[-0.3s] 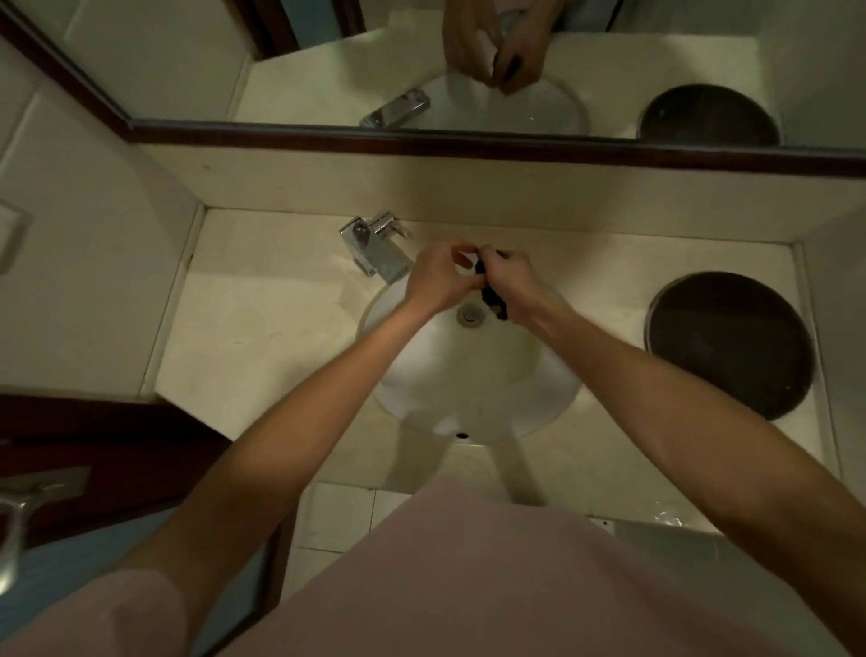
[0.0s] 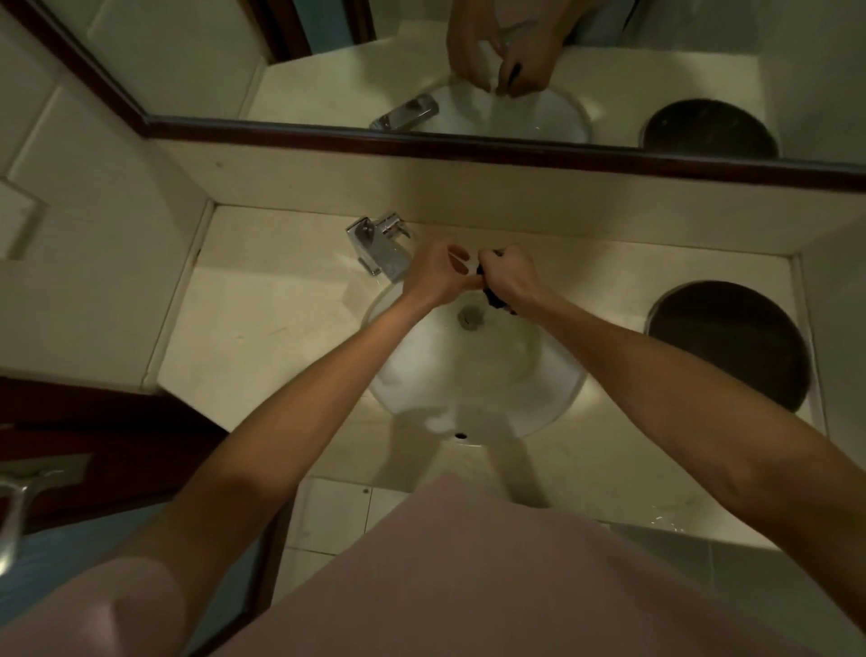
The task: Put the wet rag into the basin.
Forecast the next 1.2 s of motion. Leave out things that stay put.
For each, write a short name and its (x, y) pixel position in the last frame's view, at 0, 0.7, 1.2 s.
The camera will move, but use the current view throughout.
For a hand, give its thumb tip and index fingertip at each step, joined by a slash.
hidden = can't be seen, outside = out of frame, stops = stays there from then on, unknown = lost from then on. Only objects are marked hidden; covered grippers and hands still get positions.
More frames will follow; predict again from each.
black wet rag: (491, 286) (485, 295) (596, 330)
left hand: (488, 281)/(464, 262) (494, 298)/(472, 283) (590, 358)/(582, 344)
right hand: (488, 257)/(481, 280) (489, 258)/(478, 287) (649, 296)/(609, 302)

